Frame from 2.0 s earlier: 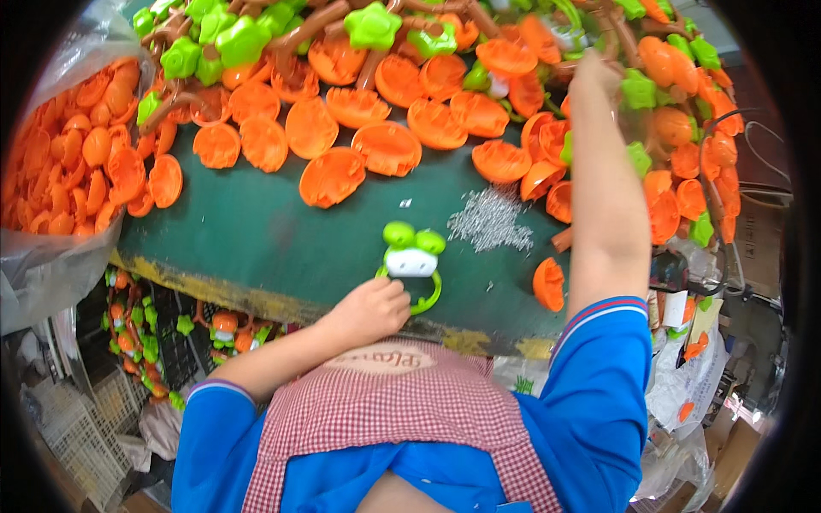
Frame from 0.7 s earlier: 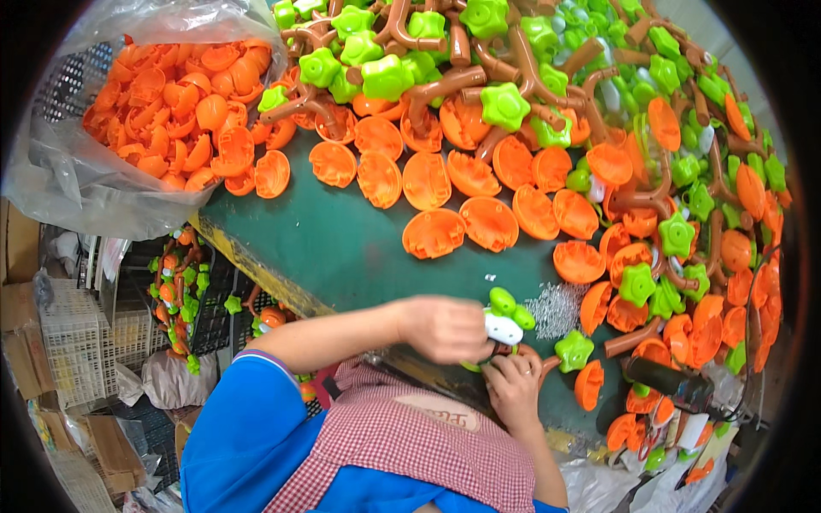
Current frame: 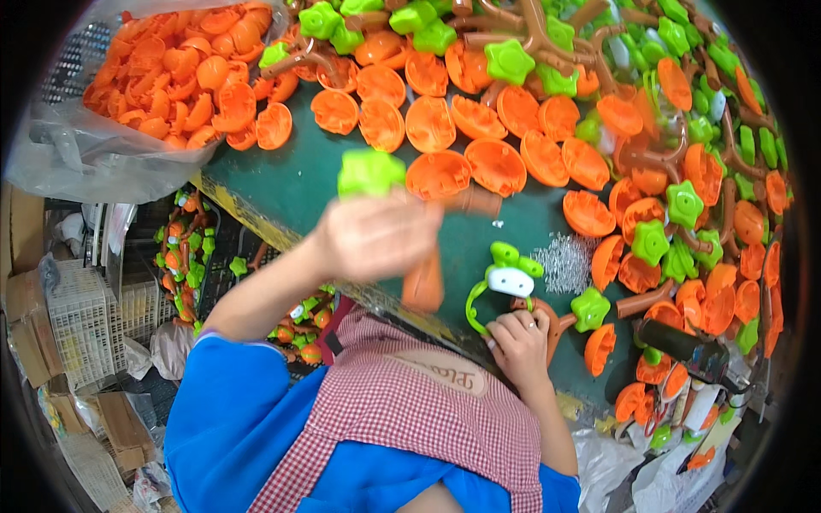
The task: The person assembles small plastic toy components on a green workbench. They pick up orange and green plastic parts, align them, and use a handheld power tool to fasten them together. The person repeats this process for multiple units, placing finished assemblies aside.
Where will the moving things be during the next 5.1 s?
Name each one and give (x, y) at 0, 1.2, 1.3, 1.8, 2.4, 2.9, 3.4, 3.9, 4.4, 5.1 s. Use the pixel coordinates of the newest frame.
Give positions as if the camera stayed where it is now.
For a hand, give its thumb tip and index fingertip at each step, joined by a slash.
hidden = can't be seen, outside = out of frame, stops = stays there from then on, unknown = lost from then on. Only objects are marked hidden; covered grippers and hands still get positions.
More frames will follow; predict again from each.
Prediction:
green ring with white eyes: (505, 285) (516, 286) (515, 286) (502, 249) (509, 290) (516, 287) (510, 286) (506, 288) (508, 288) (514, 285)
brown branch with green star: (559, 326) (556, 325) (554, 324) (563, 312) (563, 312) (557, 336) (553, 332) (553, 341) (547, 338) (570, 328)
brown branch with green star: (421, 218) (446, 277) (446, 276) (446, 276) (446, 276) (423, 292) (420, 286) (411, 285) (416, 289) (418, 302)
orange half shell: (335, 112) (335, 112) (335, 112) (501, 281) (550, 337) (497, 319) (492, 313) (481, 314) (488, 316) hidden
orange half shell with smile: (599, 349) (599, 349) (599, 349) (599, 349) (599, 349) (599, 349) (599, 349) (596, 359) (605, 367) (497, 317)
left hand: (418, 224)/(426, 222) (434, 244)/(451, 231) (376, 162)/(381, 148) (458, 287)/(469, 282) (517, 291)/(501, 263) (525, 274)/(513, 279) (518, 280)/(506, 281) (512, 278)/(502, 276) (517, 280)/(505, 282) (494, 331)/(498, 277)
right hand: (490, 338)/(491, 328) (490, 339)/(495, 326) (490, 337)/(494, 327) (537, 319)/(532, 283) (558, 345)/(566, 330) (520, 326)/(503, 306) (521, 340)/(517, 326) (590, 373)/(613, 365) (574, 380)/(616, 361) (513, 334)/(530, 309)

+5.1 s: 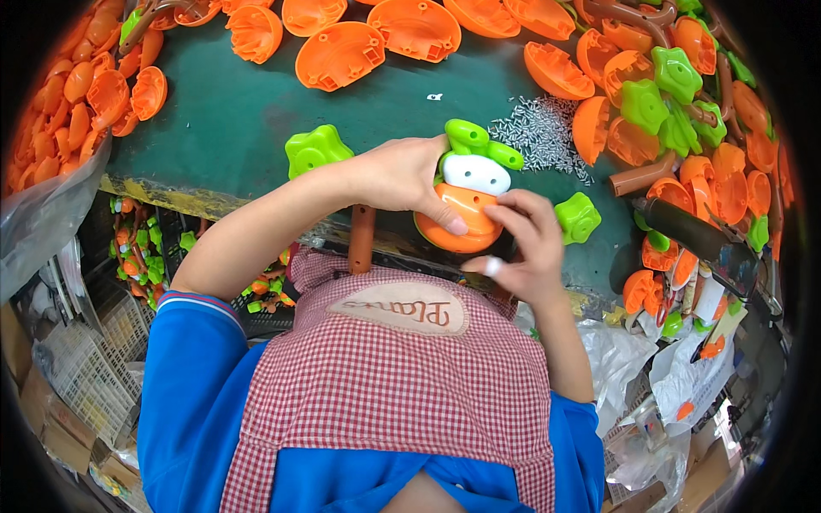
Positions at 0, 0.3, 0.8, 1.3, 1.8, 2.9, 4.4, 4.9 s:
green ring with white eyes: (475, 172) (477, 173) (477, 174) (477, 172) (475, 169) (476, 186) (489, 191) (489, 191)
brown branch with green star: (564, 223) (528, 239) (527, 239) (528, 239) (504, 280) (525, 250) stops
brown branch with green star: (363, 218) (363, 216) (363, 216) (363, 214) (363, 217) (364, 228) (347, 245) (347, 245)
black electric screwdriver: (699, 241) (699, 241) (699, 241) (699, 241) (699, 241) (682, 281) (689, 215) (692, 238)
left hand: (461, 237)/(453, 164) (463, 235)/(453, 166) (464, 234)/(454, 165) (465, 236)/(453, 167) (466, 238)/(457, 167) (457, 247)/(449, 176) (515, 156)/(516, 144) (512, 171)/(508, 158)
right hand: (488, 234)/(503, 199) (537, 150)/(544, 138) (545, 161)/(552, 150) (545, 145)/(547, 138) (488, 206)/(491, 194) (672, 319)/(705, 196) (694, 280)/(716, 140) (679, 302)/(712, 154)

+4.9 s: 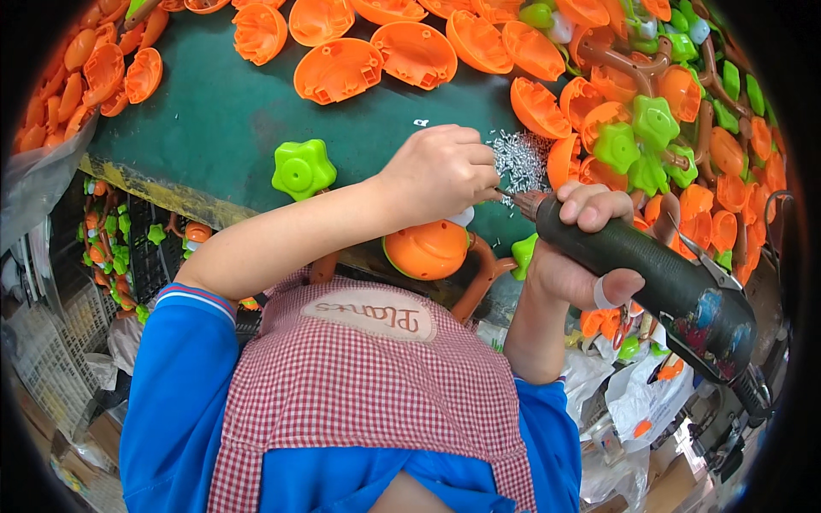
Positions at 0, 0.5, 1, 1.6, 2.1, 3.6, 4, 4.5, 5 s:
green ring with white eyes: (463, 217) (457, 192) (460, 194) (453, 195) (459, 190) (453, 208) (453, 208) (453, 208) (456, 197)
brown branch with green star: (489, 269) (469, 297) (474, 295) (467, 302) (462, 310) (491, 269) (491, 269) (491, 269) (472, 304)
brown branch with green star: (323, 263) (338, 216) (339, 217) (338, 225) (336, 214) (333, 246) (333, 246) (333, 246) (319, 211)
orange half shell with smile: (427, 249) (445, 259) (446, 259) (460, 243) (450, 240) (436, 245) (436, 245) (436, 245) (444, 241)
black electric screwdriver: (648, 272) (581, 352) (596, 333) (563, 402) (494, 420) (604, 157) (648, 221) (651, 250) (498, 393)
left hand: (484, 198)/(482, 186) (456, 246)/(451, 233) (459, 251)/(452, 236) (445, 285)/(457, 259) (429, 267)/(459, 234) (464, 150)/(467, 144) (493, 163)/(489, 150) (485, 186)/(482, 168) (438, 274)/(421, 198)
right hand: (634, 326)/(676, 199) (529, 367)/(583, 251) (557, 377)/(613, 221) (560, 444)/(638, 307) (451, 404)/(503, 287) (566, 161)/(590, 95) (640, 231)/(658, 137) (653, 295)/(670, 154) (501, 393)/(560, 188)

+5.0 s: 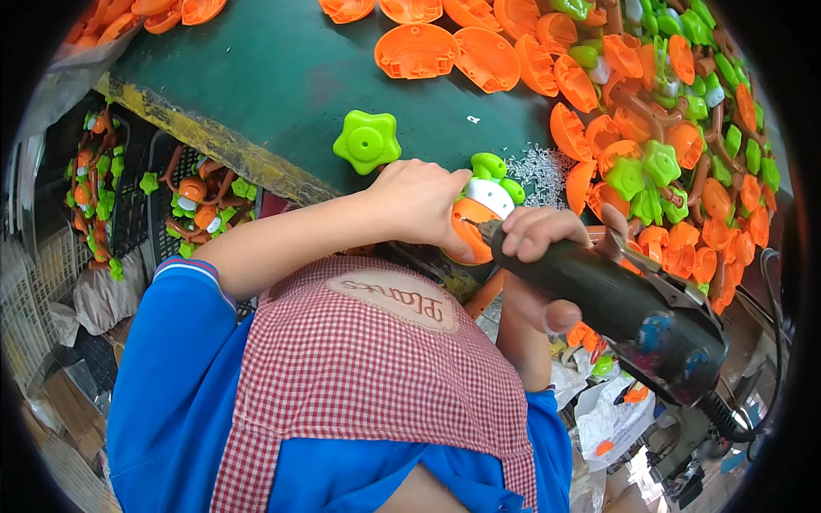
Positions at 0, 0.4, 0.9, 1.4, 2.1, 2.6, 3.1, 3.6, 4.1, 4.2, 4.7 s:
green ring with white eyes: (489, 194) (483, 179) (478, 175) hidden hidden hidden hidden hidden hidden hidden hidden
brown branch with green star: (485, 295) (539, 276) (497, 272) hidden hidden hidden hidden hidden hidden hidden hidden
brown branch with green star: (375, 173) (372, 167) (309, 164) hidden hidden hidden hidden hidden hidden hidden hidden
orange half shell with smile: (471, 231) (463, 242) (454, 228) hidden hidden hidden hidden hidden hidden hidden hidden
black electric screwdriver: (613, 305) (568, 260) (661, 336) (645, 319) (654, 299) stops
green ring with white eyes: hidden hidden hidden hidden (677, 72) (685, 88) (496, 130) (446, 169) (457, 165) (458, 172) (457, 176)
brown branch with green star: (645, 121) (645, 121) (645, 121) (645, 121) (645, 121) (645, 121) (588, 119) (598, 119) (510, 231) (502, 230) (497, 242)
left hand: (461, 261)/(453, 189) (464, 260)/(446, 200) (443, 230)/(414, 163) (207, 120)/(191, 95) (611, 39)/(629, 32) (676, 82)/(674, 73) (451, 178)/(467, 175) (402, 218)/(416, 211) (417, 221)/(427, 217) (417, 223)/(427, 218) (416, 230)/(423, 226)
right hand: (566, 345)/(609, 191) (502, 278)/(527, 176) (656, 350)/(631, 284) (634, 299)/(631, 277) (623, 310)/(643, 343) (630, 229)/(636, 224) (607, 125)/(610, 101) (603, 138)/(599, 122) (497, 226)/(501, 199) (486, 222)/(492, 197) (485, 227)/(489, 200)

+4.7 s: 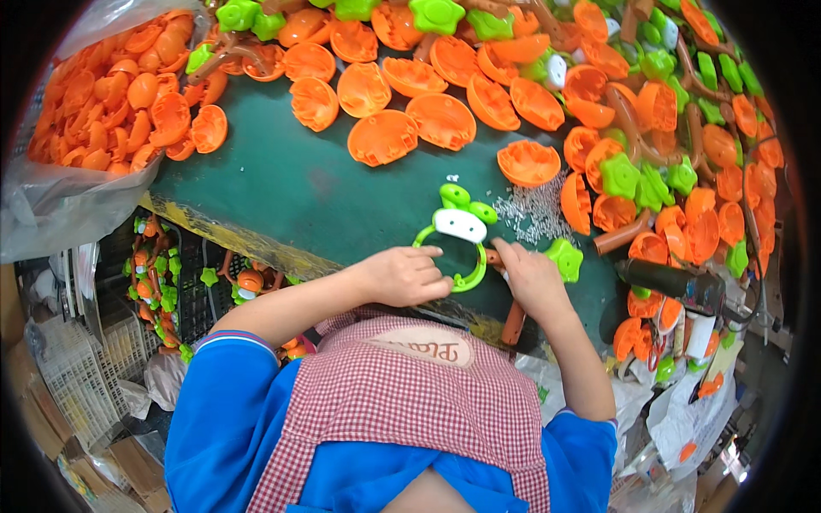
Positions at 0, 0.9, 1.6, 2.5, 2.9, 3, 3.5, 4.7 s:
green ring with white eyes: (457, 232) (472, 238) (468, 241) (474, 239) (475, 242) (476, 243) (464, 217) (476, 232)
brown branch with green star: (516, 280) (531, 273) (531, 274) (533, 273) (533, 276) (535, 278) (550, 257) (532, 270)
brown branch with green star: (452, 6) (452, 6) (360, 208) (390, 236) (362, 233) (362, 233) (362, 233) (398, 259)
orange half shell: (313, 103) (313, 103) (313, 103) (313, 103) (313, 103) (313, 103) (483, 254) (468, 268)
left hand: (434, 288)/(439, 284) (471, 98)/(483, 80) (376, 210)/(388, 204) (403, 246)/(382, 238) (278, 152)/(278, 138) (270, 142)/(272, 132) (434, 261)/(452, 258) (491, 212)/(482, 233)
right hand: (501, 269)/(498, 243) (474, 290)/(468, 281) (470, 294)/(466, 285) (468, 295)/(462, 285) (471, 298)/(470, 286) (473, 299)/(471, 287) (518, 273)/(515, 233) (477, 293)/(472, 261)

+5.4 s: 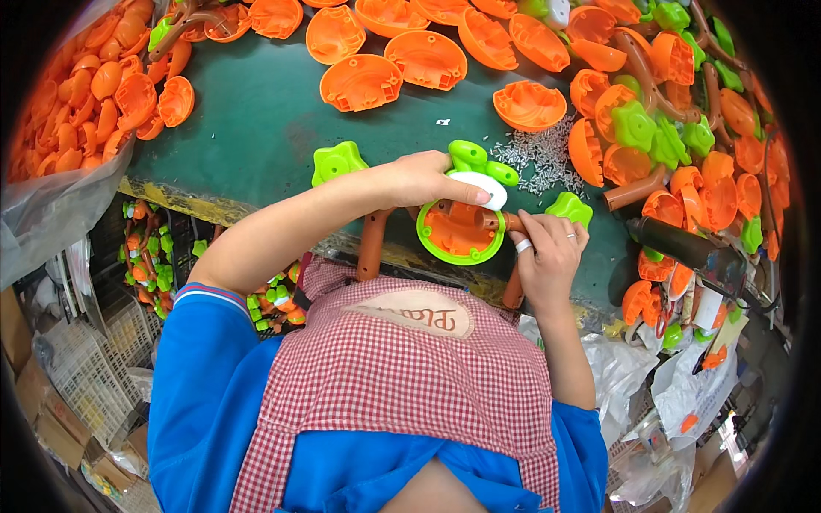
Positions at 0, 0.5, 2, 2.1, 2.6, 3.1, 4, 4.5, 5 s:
green ring with white eyes: (471, 196) (468, 197) (480, 181) (479, 180) (480, 188) stops
brown branch with green star: (523, 231) (528, 240) (555, 224) (552, 225) (533, 243) (533, 244) (532, 245) (523, 256) (513, 279)
orange half shell with smile: (530, 106) (545, 121) (465, 229) stops
left hand: (486, 198)/(466, 188) (483, 202)/(454, 188) (492, 197)/(456, 189) (485, 211)/(462, 184) (465, 243)/(460, 180) stops
right hand: (514, 235)/(522, 214) (535, 161)/(554, 110) (469, 261)/(477, 211) (469, 261)/(477, 213) (670, 291)/(691, 272) (544, 162)/(549, 153) (553, 166)/(556, 156) (519, 204)/(520, 196) (500, 224)/(508, 215)

